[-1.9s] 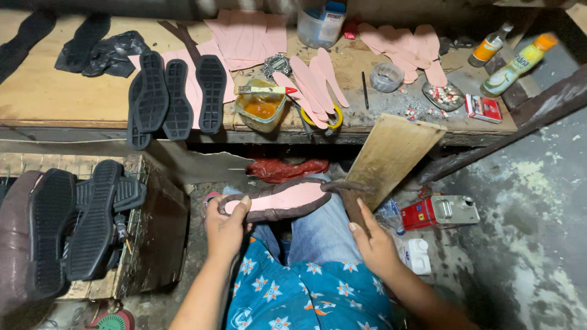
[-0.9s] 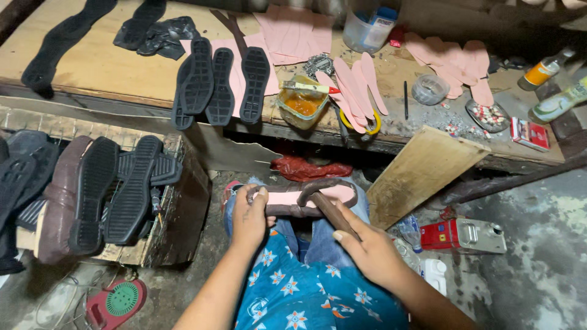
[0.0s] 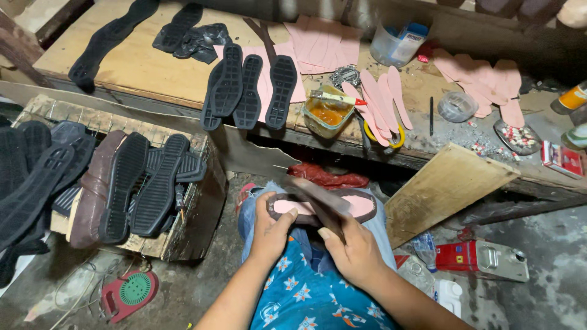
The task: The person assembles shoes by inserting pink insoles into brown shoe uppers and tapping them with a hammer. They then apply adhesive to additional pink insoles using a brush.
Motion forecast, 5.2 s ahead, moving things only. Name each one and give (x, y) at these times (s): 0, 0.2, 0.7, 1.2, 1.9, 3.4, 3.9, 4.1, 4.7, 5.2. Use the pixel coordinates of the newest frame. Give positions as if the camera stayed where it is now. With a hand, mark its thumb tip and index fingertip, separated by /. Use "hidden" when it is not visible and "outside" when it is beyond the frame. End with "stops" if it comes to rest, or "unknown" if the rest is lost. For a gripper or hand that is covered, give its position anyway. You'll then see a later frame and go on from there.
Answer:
brown shoe on a wooden last: (321, 207) (324, 207) (322, 208) (325, 212) (208, 23) outside stops
wooden-handled hammer: (325, 209) (309, 218) (318, 221) (403, 117) (398, 125) (398, 125) (395, 121) (392, 121) (419, 88) (422, 88)
left hand: (293, 212)/(278, 192) (294, 211)/(277, 191) (296, 217)/(274, 193) (297, 238)/(288, 196) (182, 85)/(218, 74) outside (253, 194)/(252, 190) (251, 193)/(249, 188) (261, 188)/(259, 183) (257, 190)/(255, 185)
right hand: (320, 232)/(325, 206) (314, 241)/(319, 219) (323, 240)/(332, 229) (398, 137)/(417, 115) (365, 203)/(373, 189) (366, 210)/(369, 205) (392, 145)/(404, 132) (392, 137)/(405, 123) (409, 92)/(425, 89) (399, 110)/(399, 106)

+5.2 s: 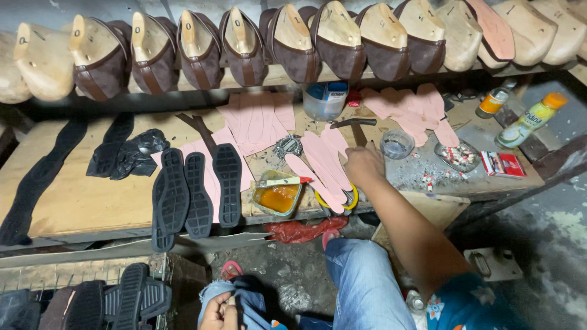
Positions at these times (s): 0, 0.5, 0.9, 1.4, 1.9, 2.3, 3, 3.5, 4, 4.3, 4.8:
bunch of pink insoles: (335, 149) (335, 149) (335, 149) (328, 155) (334, 141) (334, 149) (338, 146) (275, 269) (280, 276) (284, 279) (275, 285)
left hand: (234, 284)/(232, 279) (234, 287)/(233, 283) (235, 285)/(234, 281) (238, 286)/(236, 281) (237, 289)/(236, 284) (237, 289)/(236, 285) (238, 287)/(238, 282) (286, 283)/(293, 268) (290, 289)/(294, 281) (287, 295)/(294, 282) (285, 290)/(292, 278)
right hand: (348, 160)/(347, 154) (355, 157)/(353, 156) (350, 158)/(350, 154) (324, 168)/(340, 154) (333, 155)/(337, 159) (330, 163)/(342, 153) (340, 159)/(350, 144) (303, 293)/(294, 264) (306, 302)/(296, 282) (309, 297)/(300, 279) (298, 321)/(294, 287)

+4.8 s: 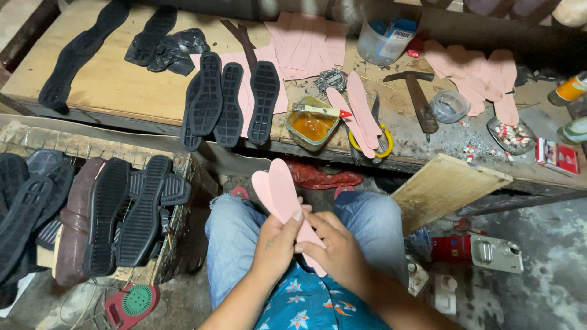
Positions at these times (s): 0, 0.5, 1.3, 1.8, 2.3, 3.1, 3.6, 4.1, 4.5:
bunch of pink insoles: (287, 209) (293, 235) (266, 217) (180, 197) (297, 195) (298, 198) (275, 185) (282, 211) (282, 207)
wooden board: (445, 191) (445, 191) (498, 254) (447, 254) (337, 212) (327, 220) stops
plastic container of amber glue: (311, 126) (311, 126) (311, 126) (311, 126) (311, 126) (311, 126) (315, 141) (326, 209) (329, 211)
glue brush with red-tipped handle: (322, 110) (322, 110) (322, 110) (322, 110) (322, 110) (322, 110) (325, 126) (329, 192) (332, 196)
left hand: (296, 217)/(304, 209) (306, 231)/(308, 236) (280, 222)/(287, 228) (199, 207)/(197, 199) (292, 210)/(285, 186) (297, 220)/(294, 191) (282, 201)/(280, 185) (305, 223)/(293, 193) (306, 219)/(294, 191)
right hand: (302, 246)/(305, 216) (321, 222)/(325, 184) (534, 249)/(537, 240) outside (459, 165)/(457, 165) (368, 166)/(370, 151) (337, 139)/(346, 126) (346, 198)/(348, 193) (343, 188)/(345, 183)

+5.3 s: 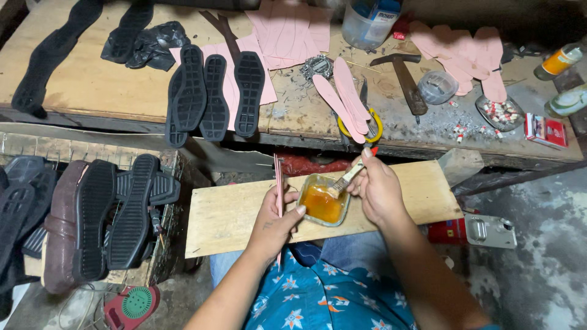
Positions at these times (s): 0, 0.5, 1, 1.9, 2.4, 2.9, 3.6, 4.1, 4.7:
bunch of pink insoles: (279, 202) (273, 229) (256, 192) (298, 212) (296, 220) (296, 223) (265, 221) (260, 225) (272, 188)
single pink insole: hidden hidden hidden hidden hidden hidden hidden (264, 213) (279, 170)
glue brush with red-tipped handle: (353, 171) (329, 200) (352, 188) (340, 224) (346, 195) (355, 200) (351, 185) (338, 187) (357, 210)
left hand: (301, 209)/(287, 185) (281, 248)/(290, 244) (268, 213)/(272, 185) (299, 244)/(305, 182) (291, 251)/(298, 192) (287, 253)/(297, 196) (266, 232)/(271, 209) (264, 257)/(267, 231) (280, 229)/(281, 193)
right hand: (366, 153)/(355, 164) (325, 207)/(324, 197) (346, 195)/(339, 186) (325, 217)/(324, 201) (332, 196)/(333, 182) (336, 206)/(335, 194) (337, 199)/(333, 190) (334, 200)/(333, 190) (350, 214)/(346, 197)

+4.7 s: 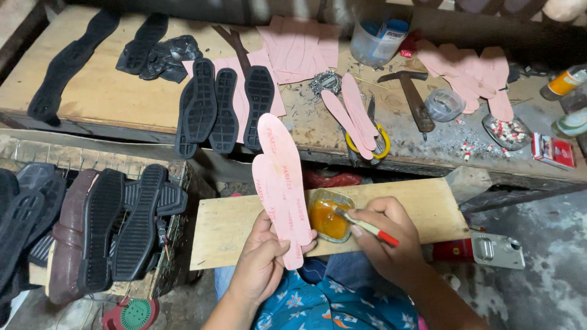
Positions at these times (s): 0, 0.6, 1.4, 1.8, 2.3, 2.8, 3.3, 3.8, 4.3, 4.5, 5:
bunch of pink insoles: (279, 202) (300, 237) (304, 222) (323, 220) (308, 207) (299, 205) (299, 202) (292, 198) (293, 189) (300, 196) (317, 213)
single pink insole: (286, 183) (298, 243) (296, 218) (315, 220) (300, 206) (289, 208) (288, 204) (280, 200) (279, 192) (288, 199) (305, 216)
glue brush with red-tipped handle: (367, 227) (371, 237) (394, 210) (353, 231) (343, 253) (338, 270) (336, 283) (333, 286) (340, 282) (340, 271) (356, 193)
left hand: (287, 243)/(288, 206) (298, 271)/(301, 224) (304, 260)/(313, 237) (315, 268)/(319, 223) (305, 251)/(311, 207) (293, 240)/(303, 212) (291, 240)/(302, 213) (284, 235)/(294, 204) (282, 227)/(291, 197) (290, 233)/(295, 201) (296, 249)/(302, 215)
right hand: (357, 230)/(353, 213) (363, 243)/(358, 229) (374, 228)/(371, 209) (338, 235)/(333, 225) (326, 258)/(319, 244) (329, 273)/(323, 263) (326, 283)/(319, 268) (319, 287)/(313, 273) (324, 290)/(319, 270) (326, 274)/(318, 261) (337, 206)/(335, 196)

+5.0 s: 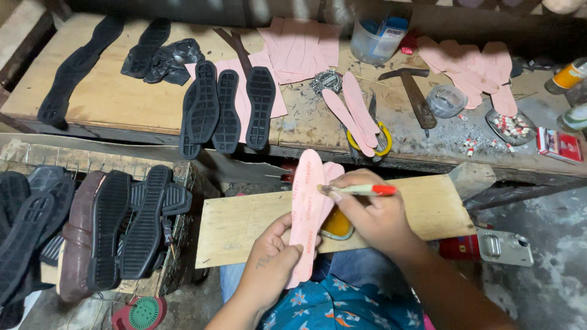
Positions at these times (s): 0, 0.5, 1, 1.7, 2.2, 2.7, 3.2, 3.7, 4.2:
bunch of pink insoles: (319, 211) (247, 108) (232, 152) (285, 218) (311, 235) (303, 238) (298, 228) (303, 232) (298, 248)
single pink insole: (306, 213) (259, 107) (257, 112) stops
glue brush with red-tipped handle: (358, 190) (356, 212) (339, 212) (373, 221) (362, 238) (387, 203) (362, 232) (353, 241) (377, 195)
left hand: (299, 247)/(305, 213) (257, 122)/(254, 107) (245, 174)/(241, 159) (283, 238)/(287, 195) (306, 262)/(315, 207) (295, 263)/(308, 212) (292, 253)/(305, 210) (297, 256)/(316, 221) (290, 270)/(301, 237)
right hand: (339, 203)/(336, 194) (341, 220)/(339, 209) (334, 222)/(336, 212) (367, 222)/(362, 217) (344, 231)/(341, 220) (363, 205)/(364, 193) (352, 236)/(350, 226) (336, 244)/(333, 234) (358, 201)/(356, 192)

